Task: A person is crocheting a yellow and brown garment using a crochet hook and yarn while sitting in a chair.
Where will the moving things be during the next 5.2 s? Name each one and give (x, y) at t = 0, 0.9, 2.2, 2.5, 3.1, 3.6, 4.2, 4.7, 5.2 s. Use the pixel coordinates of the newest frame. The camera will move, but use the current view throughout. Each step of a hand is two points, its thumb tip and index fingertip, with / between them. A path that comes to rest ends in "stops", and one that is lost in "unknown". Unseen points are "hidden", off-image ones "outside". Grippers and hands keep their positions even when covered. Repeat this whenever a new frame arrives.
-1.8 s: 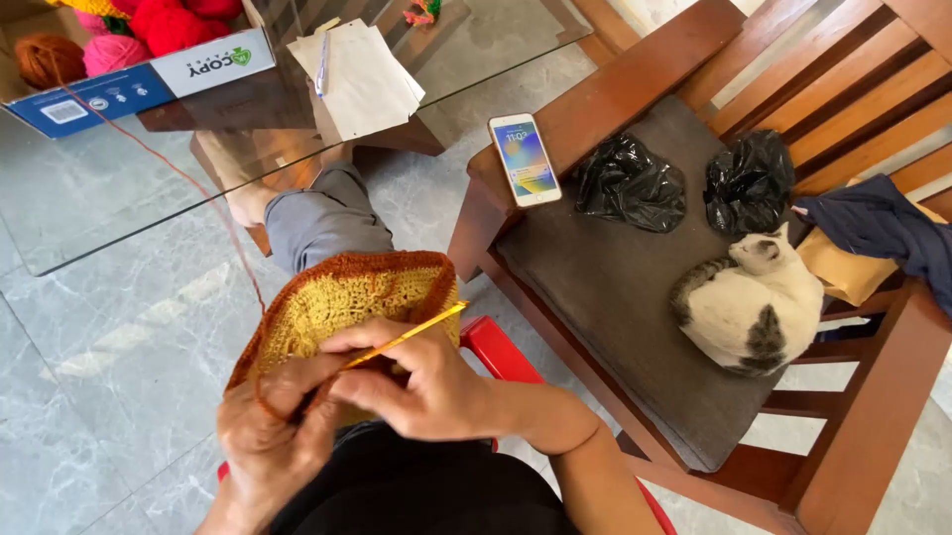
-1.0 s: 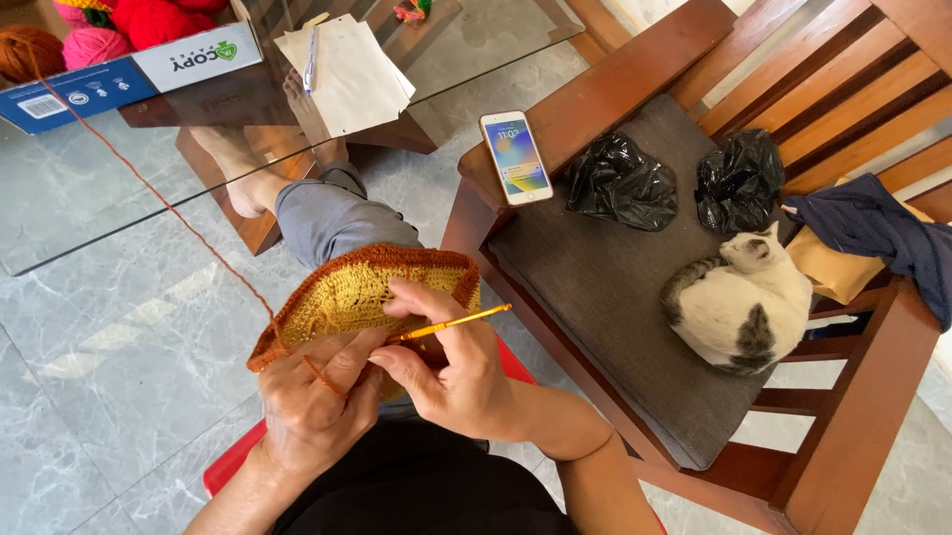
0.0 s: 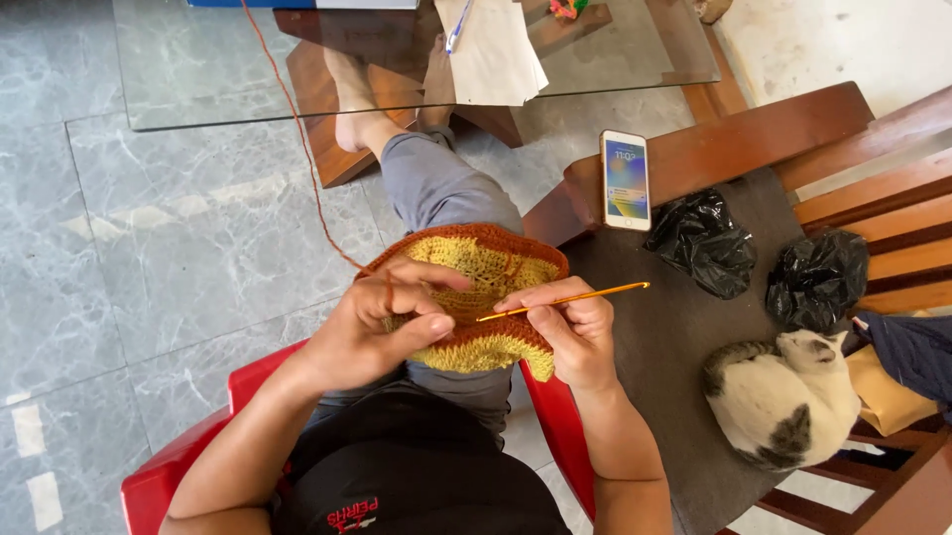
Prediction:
golden crochet hook: (562, 300) (561, 343) (558, 321) (566, 293) (579, 333) (574, 363) (540, 329) (577, 343) (561, 329)
left hand: (450, 322)/(445, 340) (451, 271)/(450, 192) (507, 319)/(452, 208) (495, 333)/(466, 208) (485, 315)/(469, 226) (477, 331)/(477, 242) (507, 325)/(481, 237) (488, 329)/(489, 245) (506, 330)/(514, 258)
right hand: (530, 309)/(524, 306) (521, 322)/(515, 322) (539, 319)/(543, 313) (576, 291)/(554, 290) (544, 320)/(537, 313) (561, 374)/(556, 352) (518, 329)/(521, 317) (566, 347)/(551, 333) (545, 317)/(541, 315)

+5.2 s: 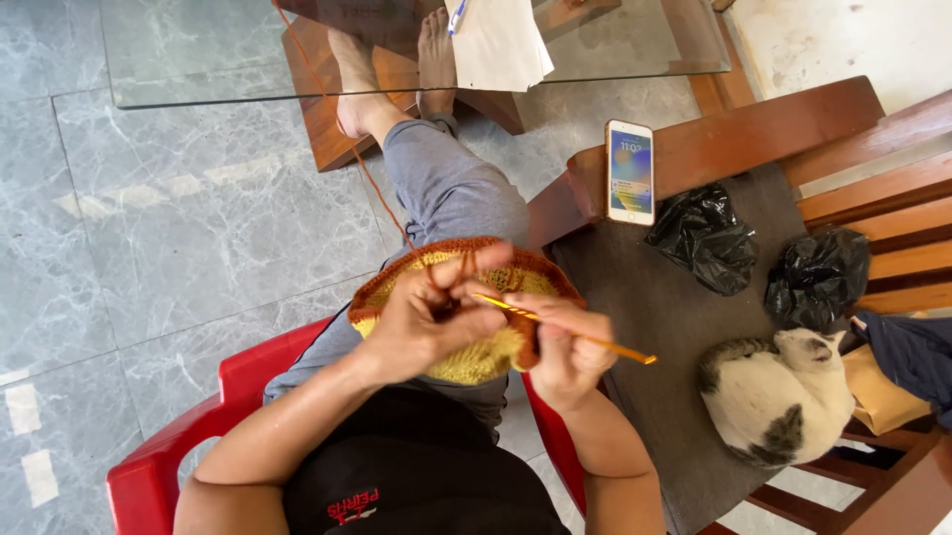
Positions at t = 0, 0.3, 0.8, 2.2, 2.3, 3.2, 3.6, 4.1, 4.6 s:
yellow and brown crochet piece: (467, 309) (479, 324) (471, 313) (474, 339) (484, 344) (469, 348) (469, 338) (459, 344) (471, 348)
golden crochet hook: (562, 327) (571, 315) (546, 333) (571, 293) (565, 296) (580, 295) (529, 361) (597, 324) (569, 295)
left hand: (506, 328)/(515, 253) (475, 319)/(498, 237) (504, 338)/(507, 244) (451, 297)/(484, 301) (487, 360)/(510, 257) (493, 329)/(504, 277) (504, 317)/(498, 263) (496, 326)/(498, 301) (471, 296)/(459, 295)
right hand: (546, 314)/(542, 312) (569, 313)/(549, 308) (534, 334)/(530, 325) (573, 289)/(556, 293) (574, 290)/(560, 296) (594, 293)/(574, 293) (508, 338)/(511, 336) (601, 320)/(586, 322) (569, 291)/(557, 294)

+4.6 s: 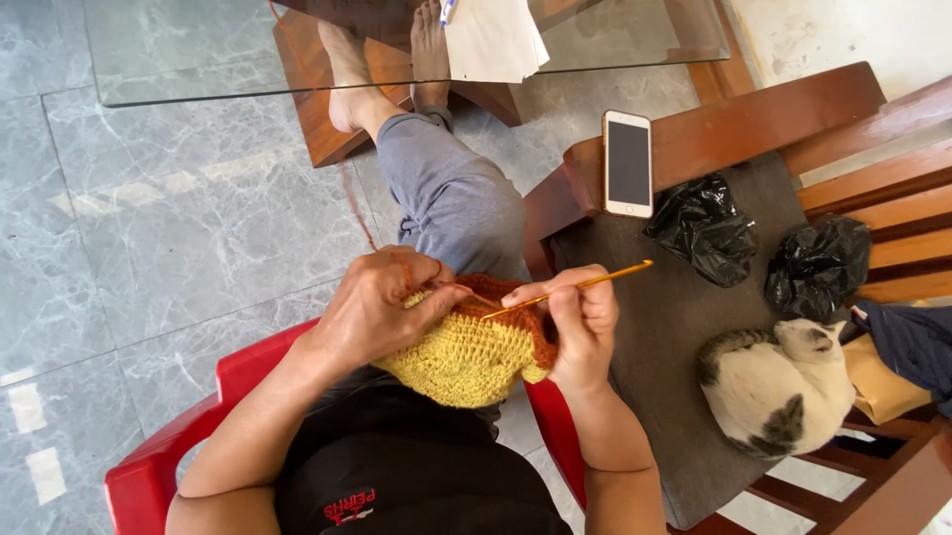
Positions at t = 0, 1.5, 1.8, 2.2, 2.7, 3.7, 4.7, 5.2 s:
yellow and brown crochet piece: (469, 345) (453, 355) (454, 355) (458, 357) (455, 355) (445, 354) (536, 289) (622, 148)
golden crochet hook: (567, 290) (580, 325) (586, 302) (561, 316) (546, 328) (542, 302) (626, 259) (719, 144)
left hand: (468, 292)/(456, 292) (504, 331)/(484, 215) (508, 325)/(480, 220) (521, 331)/(489, 221) (492, 320)/(477, 213) (529, 317)/(518, 252) (473, 274)/(477, 246) (594, 159)/(627, 98)
right hand: (568, 286)/(555, 289) (578, 323)/(563, 313) (586, 304)/(568, 302) (553, 315)/(545, 308) (541, 333)/(544, 333) (534, 296)/(533, 298) (678, 231)/(662, 230) (793, 127)/(759, 125)

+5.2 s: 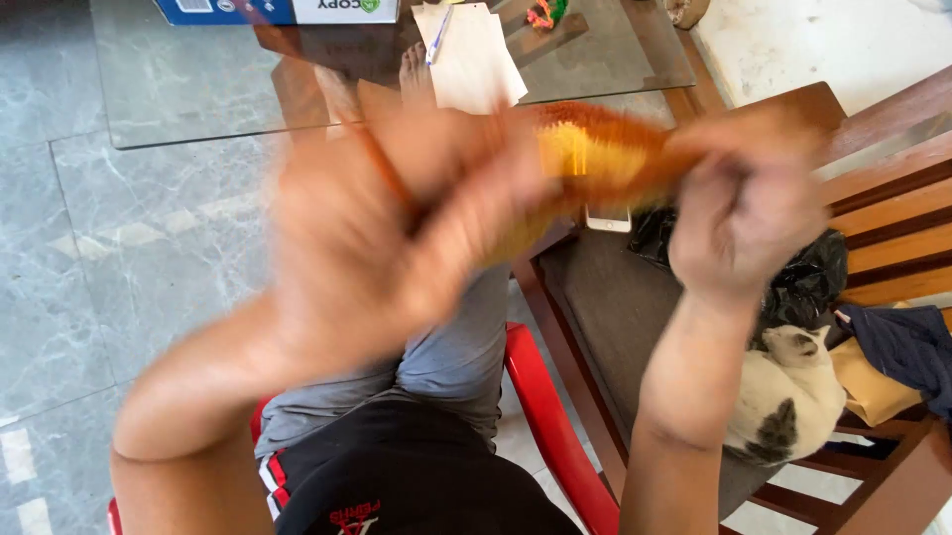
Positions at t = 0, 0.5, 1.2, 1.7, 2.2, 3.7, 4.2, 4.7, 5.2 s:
yellow and brown crochet piece: (573, 166) (454, 261) (451, 256) (451, 269) (447, 267) stops
golden crochet hook: (662, 160) (554, 314) (528, 331) (549, 331) (558, 306) (557, 316) (558, 350) (507, 339) (573, 350)
left hand: (536, 174)/(562, 126) (504, 321)/(505, 266) (489, 310)/(450, 214) (442, 313)/(484, 295) (477, 344)/(483, 282) (468, 327)/(470, 305) (501, 339)/(441, 223) (492, 341)/(464, 236) (480, 334)/(471, 252)
right hand: (721, 143)/(692, 144) (521, 310)/(514, 304) (517, 326)/(509, 323) (540, 329)/(534, 330) (568, 304)/(554, 305) (555, 318)/(544, 316) (540, 336)/(517, 322) (502, 342)/(504, 347) (571, 352)/(562, 346)

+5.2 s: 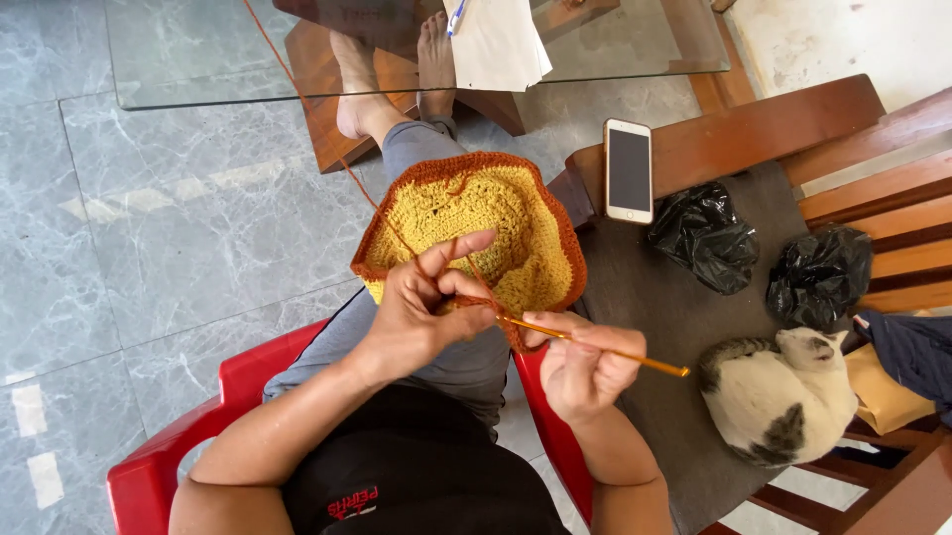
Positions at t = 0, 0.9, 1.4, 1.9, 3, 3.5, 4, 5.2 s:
golden crochet hook: (592, 343) (573, 367) (552, 337) (564, 336) (533, 375) (573, 354) (533, 331) (580, 312)
left hand: (495, 320)/(490, 235) (490, 339)/(510, 256) (521, 350)/(517, 257) (486, 340)/(467, 213) (491, 310)/(479, 245) (483, 323)/(477, 237) (508, 330)/(498, 253) (494, 330)/(487, 230)
right hand: (590, 345)/(580, 338) (564, 365)/(563, 356) (539, 331)/(539, 324) (554, 333)/(557, 328) (524, 358)/(517, 364) (565, 347)/(566, 344) (509, 322)/(517, 325) (582, 312)/(575, 308)

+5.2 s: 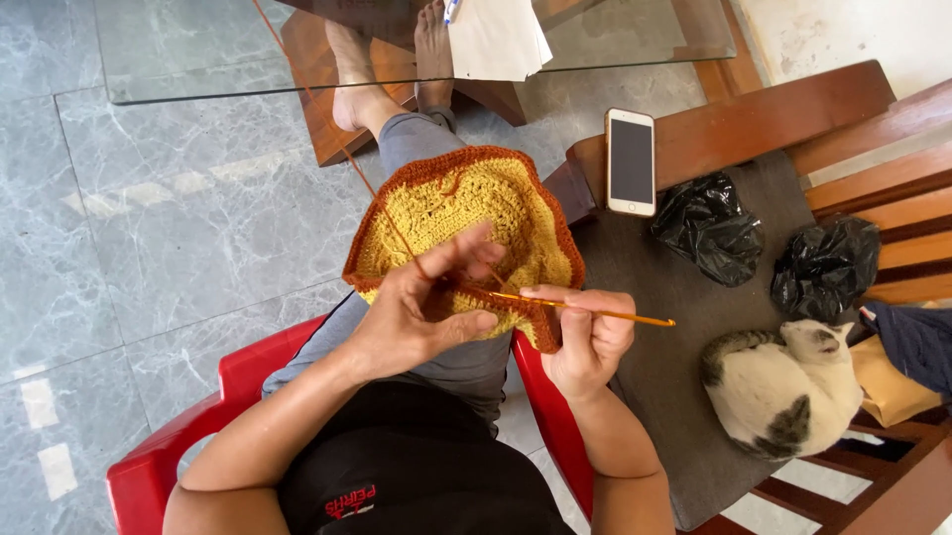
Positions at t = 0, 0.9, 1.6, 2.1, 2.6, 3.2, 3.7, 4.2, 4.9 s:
yellow and brown crochet piece: (466, 244) (471, 238) (465, 243) (469, 240) (471, 245) (458, 247) (473, 244) (505, 239) (478, 244)
golden crochet hook: (580, 308) (534, 337) (589, 344) (559, 319) (525, 349) (555, 294) (561, 344) (546, 355) (572, 290)
left hand: (492, 327)/(484, 225) (511, 326)/(473, 218) (488, 337)/(496, 230) (518, 335)/(502, 234) (476, 316)/(472, 249) (480, 324)/(486, 246) (479, 317)/(484, 262) (460, 314)/(469, 253) (462, 293)/(446, 311)
right hand: (583, 308)/(575, 304) (519, 317)/(515, 315) (583, 344)/(580, 339) (548, 313)/(550, 310) (494, 341)/(511, 352) (561, 293)/(552, 293) (535, 326)/(528, 332) (528, 354)/(519, 336) (565, 286)/(554, 284)

